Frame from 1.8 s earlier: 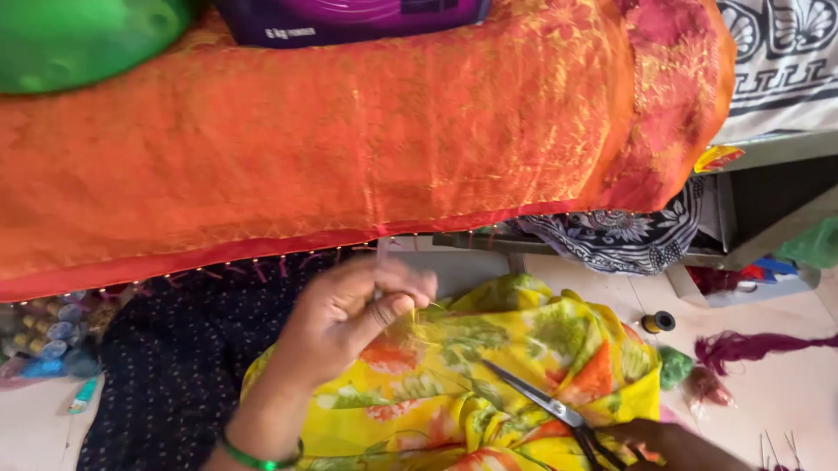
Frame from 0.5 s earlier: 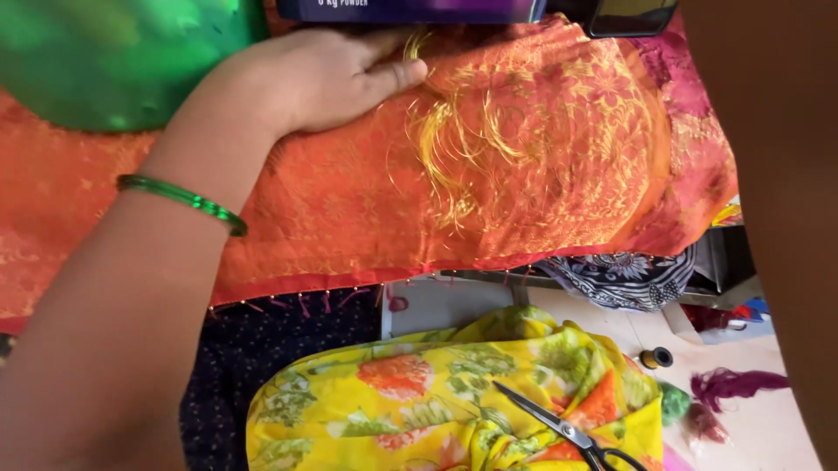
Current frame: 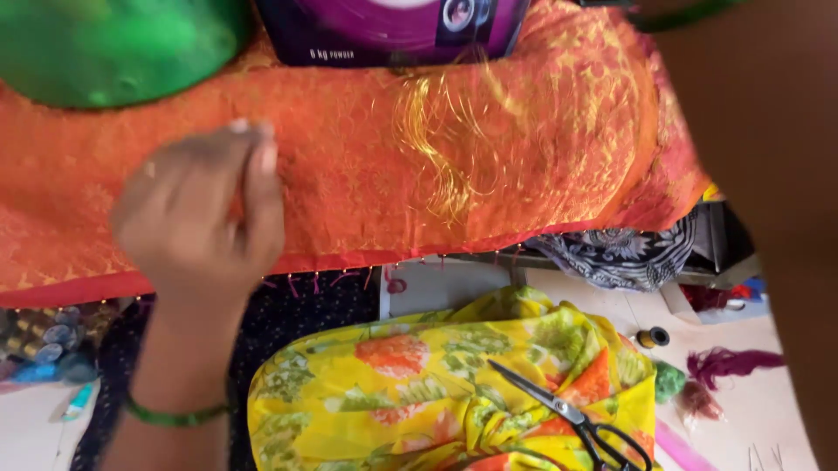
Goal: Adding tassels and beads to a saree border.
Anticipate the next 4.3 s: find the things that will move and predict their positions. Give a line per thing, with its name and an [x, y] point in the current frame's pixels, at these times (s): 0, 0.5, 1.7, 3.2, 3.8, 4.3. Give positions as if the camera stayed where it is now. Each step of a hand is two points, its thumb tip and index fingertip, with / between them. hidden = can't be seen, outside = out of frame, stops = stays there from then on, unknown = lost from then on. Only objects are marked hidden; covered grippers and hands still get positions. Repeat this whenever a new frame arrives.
pink comb: [681, 449] [681, 449] [681, 449] [456, 369] [285, 330] [417, 333]
left hand: [266, 159]/[265, 146] [444, 419]/[458, 419] [496, 447]/[500, 430] [471, 365]/[470, 354] [269, 308]/[275, 286] [397, 307]/[405, 283]

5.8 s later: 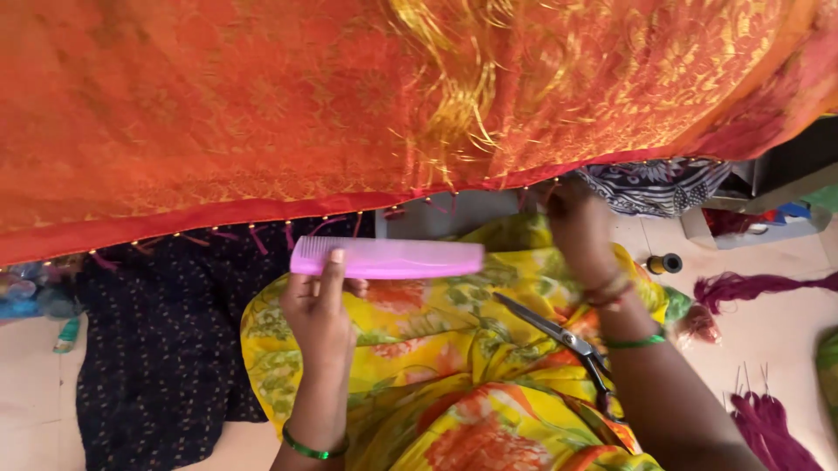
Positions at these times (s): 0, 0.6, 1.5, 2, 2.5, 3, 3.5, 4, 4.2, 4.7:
pink comb: [388, 258] [440, 278] [565, 317] [602, 337] [630, 341] stops
light green packet: [677, 306] [677, 306] [677, 306] [677, 306] [674, 299] [743, 268] stops
reddish bead packet: [700, 324] [700, 324] [700, 324] [700, 324] [713, 319] [801, 307] stops
black spool of gold thread: [664, 264] [664, 264] [664, 264] [664, 264] [664, 264] [664, 264] [721, 240] stops
dark green packet: hidden hidden hidden hidden hidden hidden [696, 242] [679, 238] stops
left hand: [339, 256]/[342, 256] [385, 242]/[376, 229] [510, 404]/[529, 402] [410, 341]/[417, 341] [478, 307]/[483, 306] [490, 311]/[495, 309] [473, 314]/[478, 310] [489, 308]/[494, 305] [497, 314]/[500, 310] [508, 312]/[512, 308]
right hand: [547, 210]/[543, 194] [531, 253]/[534, 253] [593, 346]/[589, 329] [615, 375]/[612, 352] [636, 326]/[642, 304] [637, 299]/[642, 274] [668, 278]/[683, 260] [699, 386]/[703, 390] [694, 385]/[694, 387] [661, 430]/[660, 425]

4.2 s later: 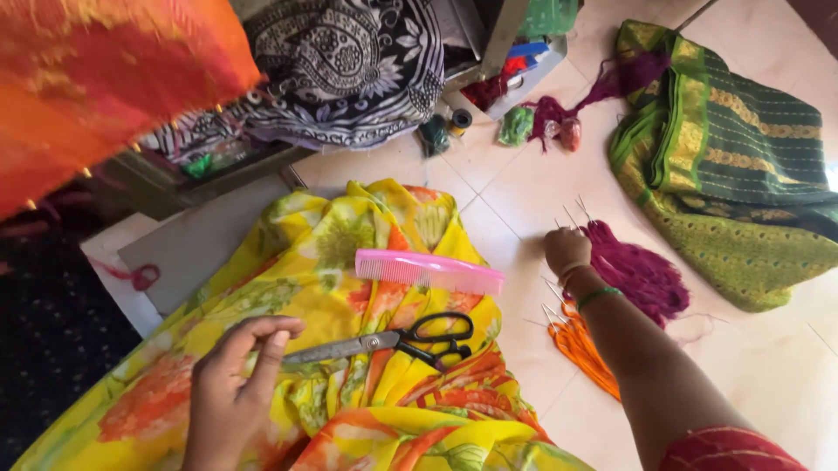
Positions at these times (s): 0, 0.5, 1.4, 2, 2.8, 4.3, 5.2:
pink comb: [429, 272] [429, 272] [429, 272] [463, 256] [497, 194] [427, 221] [425, 252]
orange thread bundle with needle: [580, 351] [602, 332] [374, 312] [503, 204] [425, 273] [397, 276] [394, 283]
left hand: [280, 334]/[287, 324] [294, 323]/[300, 314] [416, 321]/[421, 299] [517, 148]/[524, 123] [365, 308]/[374, 309] [337, 332]/[345, 334] [336, 344]/[344, 347]
right hand: [556, 241]/[559, 242] [550, 295]/[549, 291] [436, 305]/[420, 295] [475, 277]/[481, 255] [513, 247]/[511, 238] [484, 242]/[475, 226] [480, 266]/[472, 251]

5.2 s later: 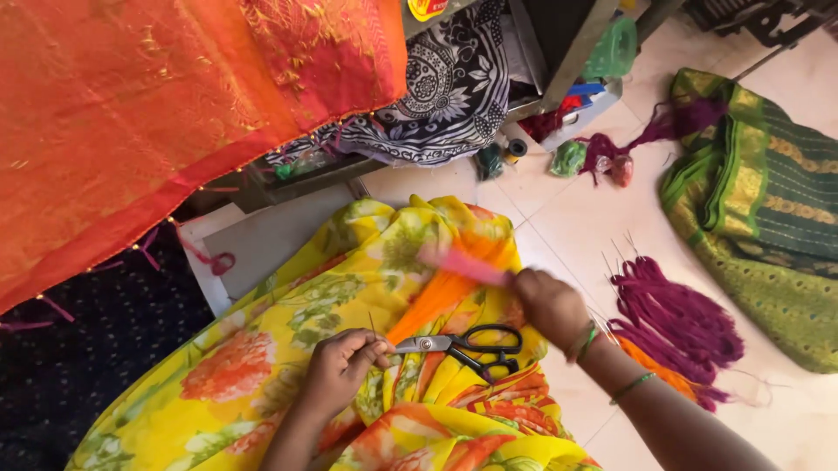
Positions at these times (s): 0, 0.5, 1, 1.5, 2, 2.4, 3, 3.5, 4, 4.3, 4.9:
pink comb: [469, 267] [490, 244] [441, 301] [455, 280] [495, 236] [446, 323] [452, 318] stops
orange thread bundle with needle: [443, 290] [441, 285] [432, 283] [429, 294] [416, 302] [212, 373] [404, 204] [588, 157] [474, 195] [457, 176] [473, 175]
left hand: [380, 344]/[387, 349] [371, 352]/[377, 353] [364, 357]/[372, 358] [371, 353]/[378, 355] [328, 365]/[337, 367] [141, 350]/[148, 335] [399, 268]/[398, 273] [419, 189]/[401, 142] [418, 148]/[433, 147] [424, 155]/[428, 163] [426, 171]/[427, 163]
right hand: [520, 286]/[514, 271] [528, 278]/[525, 263] [500, 323]/[480, 300] [514, 302]/[507, 284] [529, 284]/[525, 266] [496, 309]/[479, 287] [448, 113]/[445, 106] [627, 93]/[621, 83] [519, 151]/[505, 140] [484, 166]/[466, 144] [489, 163]/[455, 144]

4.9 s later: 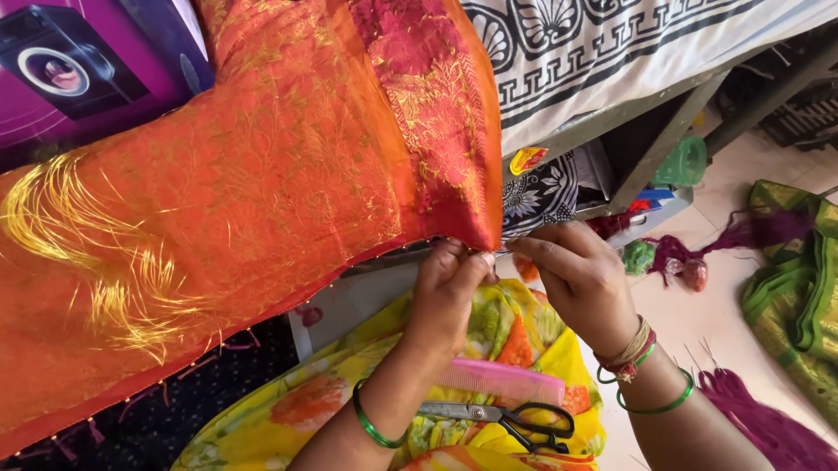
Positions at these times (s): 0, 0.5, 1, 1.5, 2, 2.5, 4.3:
orange thread bundle with needle: [526, 267] [524, 264] [522, 260] [500, 291] [523, 303] [496, 289] [624, 282]
left hand: [487, 256]/[488, 249] [497, 275]/[493, 270] [498, 277]/[496, 274] [505, 259]/[519, 253] [521, 252]/[530, 258] [493, 235]/[501, 238] [481, 272]/[481, 262]
right hand: [540, 258]/[514, 243] [540, 254]/[518, 240] [529, 262]/[516, 250] [555, 258]/[546, 251] [581, 240]/[582, 242] [531, 258]/[535, 257] [805, 309]/[815, 332]

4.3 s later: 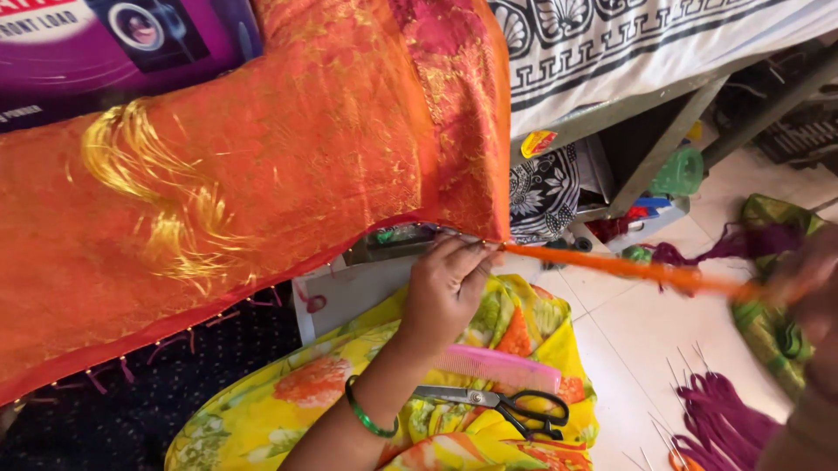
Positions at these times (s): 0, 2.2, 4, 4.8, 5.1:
orange thread bundle with needle: [628, 270] [481, 251] [446, 214] [489, 237] [486, 235]
left hand: [493, 254]/[493, 246] [489, 220]/[497, 218] [499, 278]/[487, 271] [498, 221]/[501, 210] [493, 248]/[487, 242]
right hand: [799, 299]/[809, 321] outside unknown

